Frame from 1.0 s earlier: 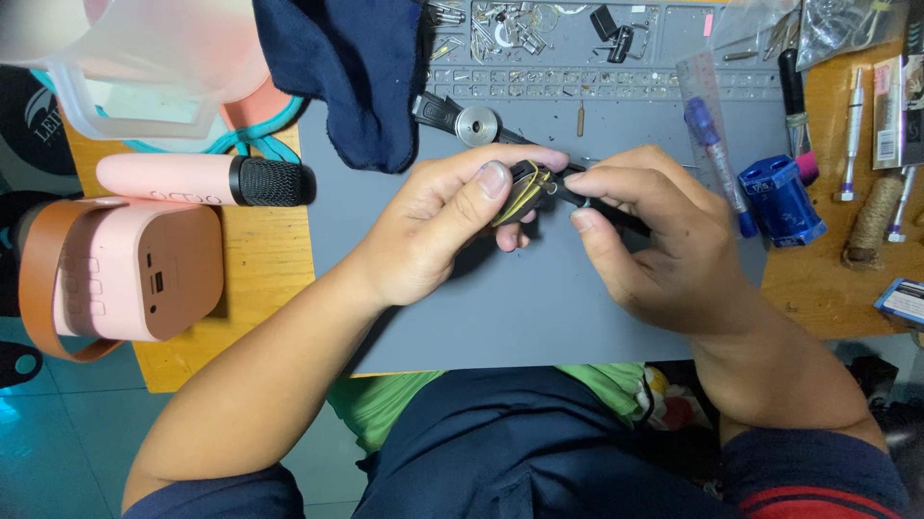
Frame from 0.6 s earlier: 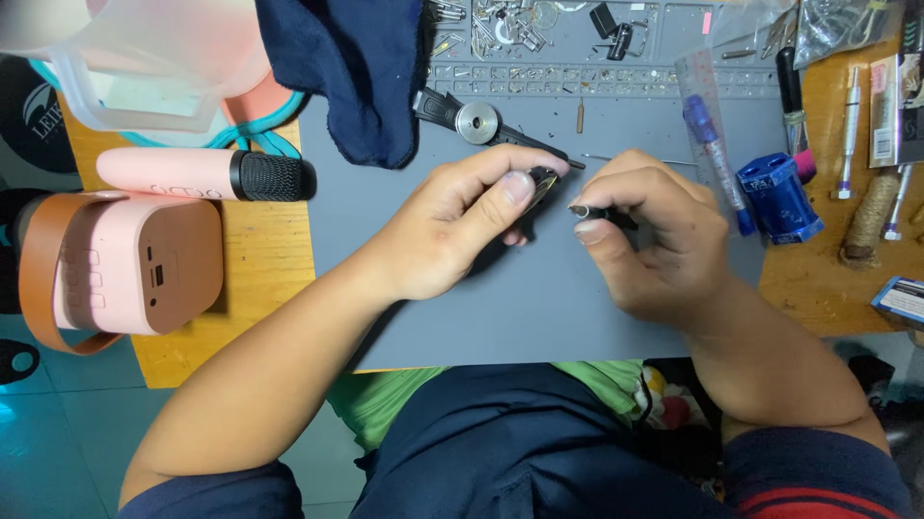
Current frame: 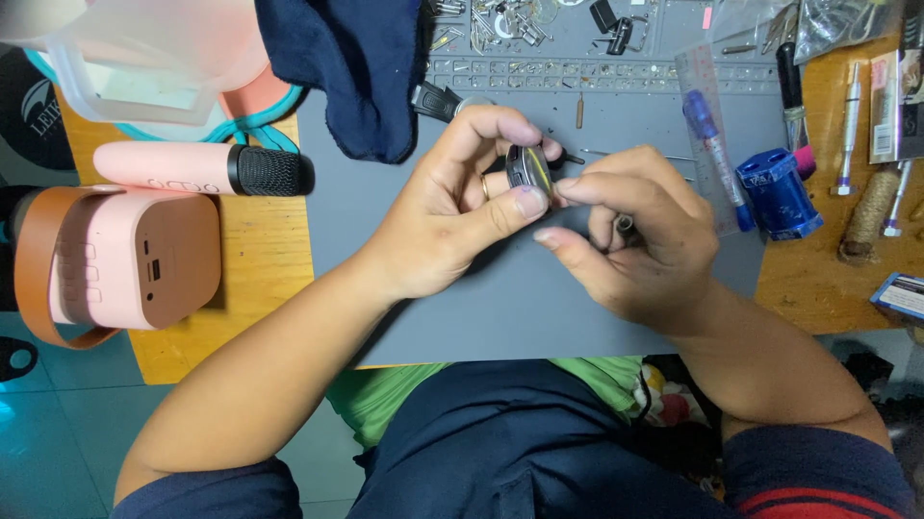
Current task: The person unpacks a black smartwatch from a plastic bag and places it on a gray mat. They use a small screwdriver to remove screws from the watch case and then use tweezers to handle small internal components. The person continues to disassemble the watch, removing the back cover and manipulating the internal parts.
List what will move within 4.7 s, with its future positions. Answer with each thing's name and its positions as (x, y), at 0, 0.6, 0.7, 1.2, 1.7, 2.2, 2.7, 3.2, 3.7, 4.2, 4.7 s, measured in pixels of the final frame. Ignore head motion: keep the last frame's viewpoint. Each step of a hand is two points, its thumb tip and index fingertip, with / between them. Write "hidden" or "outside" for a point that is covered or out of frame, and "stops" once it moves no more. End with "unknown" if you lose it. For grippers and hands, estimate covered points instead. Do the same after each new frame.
black round watch case: (530, 174) (535, 170) (534, 172) (531, 175) (529, 170) (537, 199) (534, 174) (551, 208) (489, 114) (537, 173) (527, 177)
black pen-shaped screwdriver: (625, 226) (631, 203) (628, 200) (637, 188) (631, 187) (647, 211) (648, 192) (650, 208) (652, 150) (605, 204) hidden
yellow rubber band: (539, 172) (550, 174) (551, 174) (560, 176) (550, 195) (555, 223) (548, 201) (529, 211) (508, 138) (504, 166) (499, 191)
left hand: (533, 207)/(529, 139) (534, 192)/(546, 156) (533, 195)/(542, 160) (537, 202)/(540, 169) (527, 186)/(537, 160) (533, 196)/(549, 183) (532, 201)/(545, 163) (556, 229)/(566, 175) (487, 122)/(507, 97) (536, 175)/(556, 150) (542, 197)/(557, 156)
right hand: (544, 227)/(569, 185) (565, 190)/(571, 163) (570, 184)/(570, 161) (578, 177)/(569, 171) (609, 176)/(595, 179) (604, 243)/(581, 231) (634, 194)/(619, 196) (620, 197)/(598, 196) (635, 158)/(627, 127) (555, 186)/(563, 141) (573, 178)/(581, 161)

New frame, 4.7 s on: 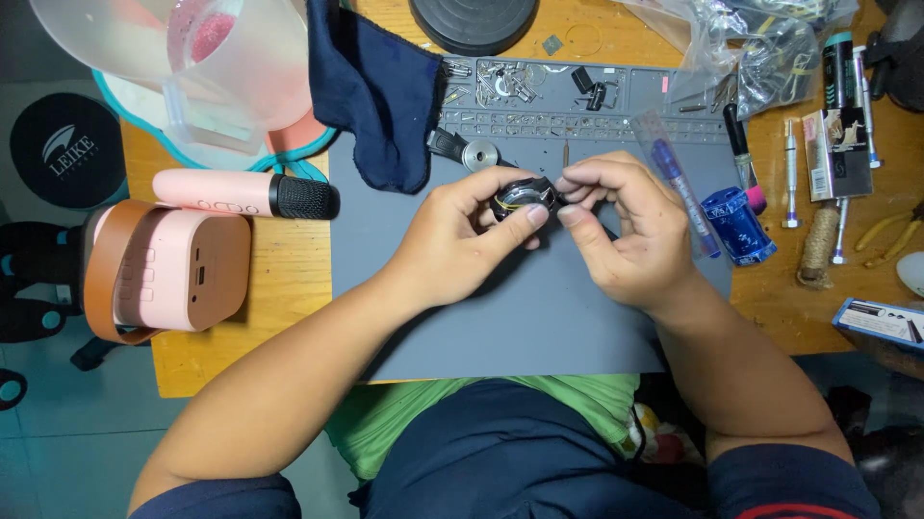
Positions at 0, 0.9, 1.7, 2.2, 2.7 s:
black round watch case: (524, 199) (531, 200) (526, 184) (523, 173) (520, 175)
yellow rubber band: (504, 206) (526, 196) (621, 143) (595, 85) (565, 19)
left hand: (537, 215)/(548, 182) (539, 232)/(548, 177) (524, 201)/(536, 166) (504, 207)/(525, 161) (512, 198)/(514, 129)
right hand: (562, 198)/(568, 184) (554, 188)/(553, 188) (647, 140)/(644, 143) (651, 115)/(647, 112) (554, 205)/(558, 137)

